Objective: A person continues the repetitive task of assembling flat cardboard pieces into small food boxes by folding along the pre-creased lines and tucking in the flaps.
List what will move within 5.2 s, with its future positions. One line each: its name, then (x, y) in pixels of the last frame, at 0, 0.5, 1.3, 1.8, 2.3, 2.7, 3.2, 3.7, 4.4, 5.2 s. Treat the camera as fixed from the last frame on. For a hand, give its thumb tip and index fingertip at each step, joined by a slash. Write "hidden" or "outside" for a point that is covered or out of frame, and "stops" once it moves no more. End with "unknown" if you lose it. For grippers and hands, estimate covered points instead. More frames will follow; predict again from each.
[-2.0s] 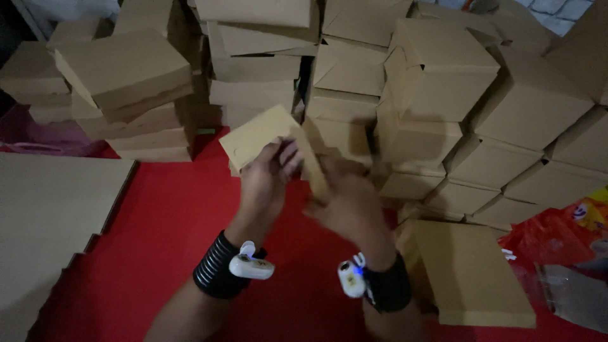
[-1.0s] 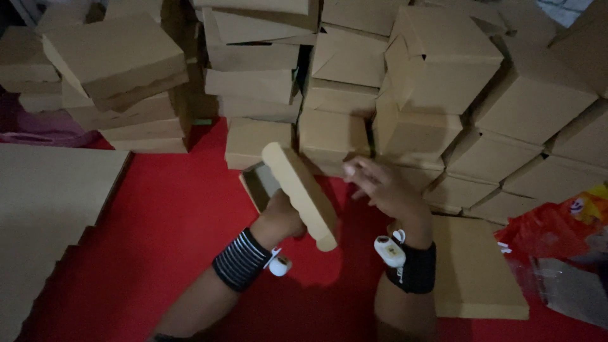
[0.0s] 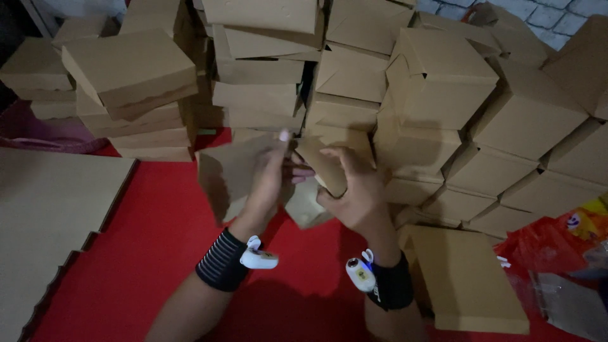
left hand: (285, 131)/(298, 157) (282, 136)/(286, 148) (290, 146)/(293, 155) (309, 155)/(306, 154) (313, 170)/(308, 170) (312, 170)/(307, 170) (270, 199)/(267, 199) (259, 208)/(257, 207) (275, 213)/(273, 214) (279, 213)/(277, 214)
right hand: (320, 190)/(326, 150) (332, 179)/(328, 146) (325, 167)/(329, 162) (341, 154)/(343, 149) (339, 158)/(340, 159) (333, 160)/(344, 151) (337, 156)/(342, 153) (340, 154)/(342, 153) (334, 156)/(338, 158) (331, 163)/(330, 160)

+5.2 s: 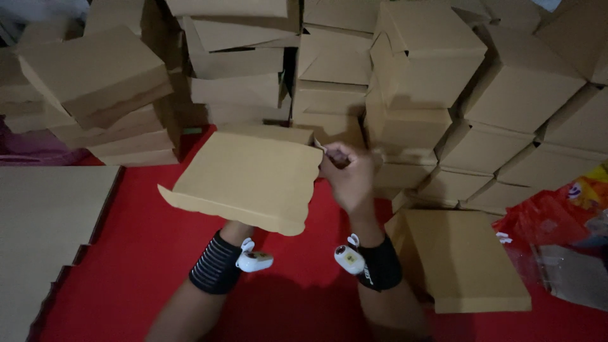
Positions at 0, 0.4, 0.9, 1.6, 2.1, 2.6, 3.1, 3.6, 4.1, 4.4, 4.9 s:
brown cardboard food box with scalloped lid: (251, 177) (259, 183) (249, 177) (256, 170) (267, 166) (268, 156) (264, 159) (269, 160) (266, 178) (267, 176) (290, 172)
left hand: (270, 210)/(268, 211) (269, 209)/(267, 210) (268, 206)/(265, 208) (326, 155)/(319, 159) (314, 158)/(301, 153) (305, 159)/(302, 141) (277, 149)/(281, 139) (282, 155)/(286, 145) (276, 154)/(281, 144) (263, 169)/(269, 160) (246, 175)/(255, 165)
right hand: (315, 155)/(314, 152) (318, 158)/(316, 152) (314, 156)/(313, 151) (323, 155)/(324, 148) (326, 158)/(329, 151) (321, 153)/(327, 145) (324, 157)/(325, 143) (324, 150)/(326, 138) (331, 156)/(324, 141) (330, 147)/(328, 142) (347, 140)/(353, 125)

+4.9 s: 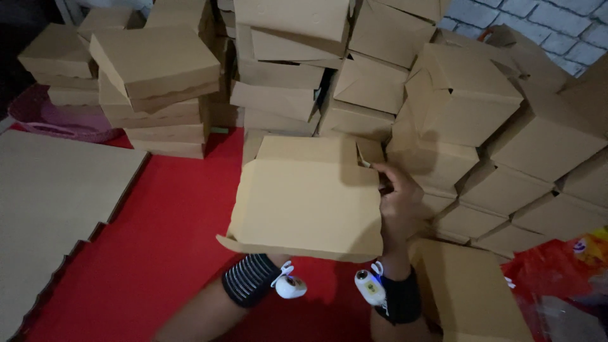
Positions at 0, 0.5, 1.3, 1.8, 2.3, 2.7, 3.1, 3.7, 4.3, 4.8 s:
brown cardboard food box with scalloped lid: (306, 198) (302, 198) (298, 168) (297, 174) (300, 171) (293, 186) (289, 192) (282, 190) (286, 190) (296, 195)
left hand: (260, 193)/(270, 184) (295, 171)/(308, 163) (345, 151)/(318, 151) (309, 177)/(321, 164) (291, 184)/(307, 173) (269, 196)/(287, 186) (263, 200)/(283, 190) (252, 205)/(276, 194) (251, 210)/(277, 199) unknown
right hand: (369, 176)/(376, 163) (360, 184)/(374, 165) (357, 172)/(359, 163) (357, 166)/(364, 162) (356, 173)/(360, 169) (356, 174)/(354, 168) (353, 179)/(355, 170) (347, 173)/(350, 175) (345, 169)/(349, 167) (360, 182)/(361, 171)

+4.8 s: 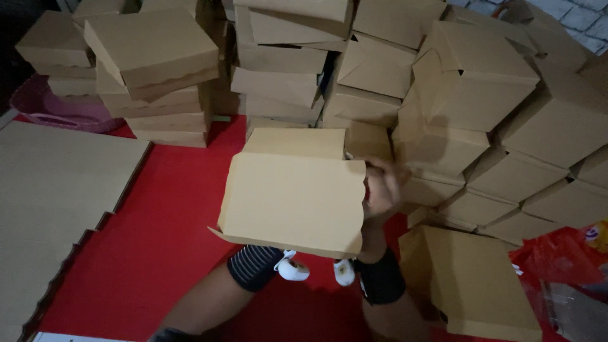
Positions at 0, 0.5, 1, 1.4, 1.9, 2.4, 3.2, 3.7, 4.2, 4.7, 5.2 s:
brown cardboard food box with scalloped lid: (295, 192) (290, 188) (297, 185) (288, 181) (292, 180) (294, 183) (338, 170) (318, 165) (314, 177) (314, 186) (329, 203)
right hand: (362, 177)/(364, 165) (355, 181)/(358, 172) (359, 160)/(361, 147) (363, 159)/(360, 162) (362, 159)/(363, 172) (363, 154)/(362, 162) (398, 156)/(414, 130) (374, 175)/(384, 151) (372, 171)/(375, 167) (364, 164)/(373, 162) (367, 153)/(374, 162)

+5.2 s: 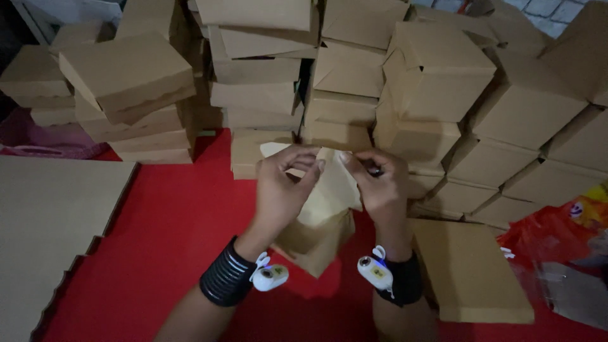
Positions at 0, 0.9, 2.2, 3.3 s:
brown cardboard food box with scalloped lid: (312, 204) (305, 187) (305, 196) (315, 203)
left hand: (319, 163)/(319, 151) (319, 159)/(320, 153) (323, 161)/(323, 156) (329, 178)/(325, 172)
right hand: (344, 153)/(352, 161) (336, 164)/(344, 161) (335, 161)/(340, 159) (331, 173)/(336, 172)

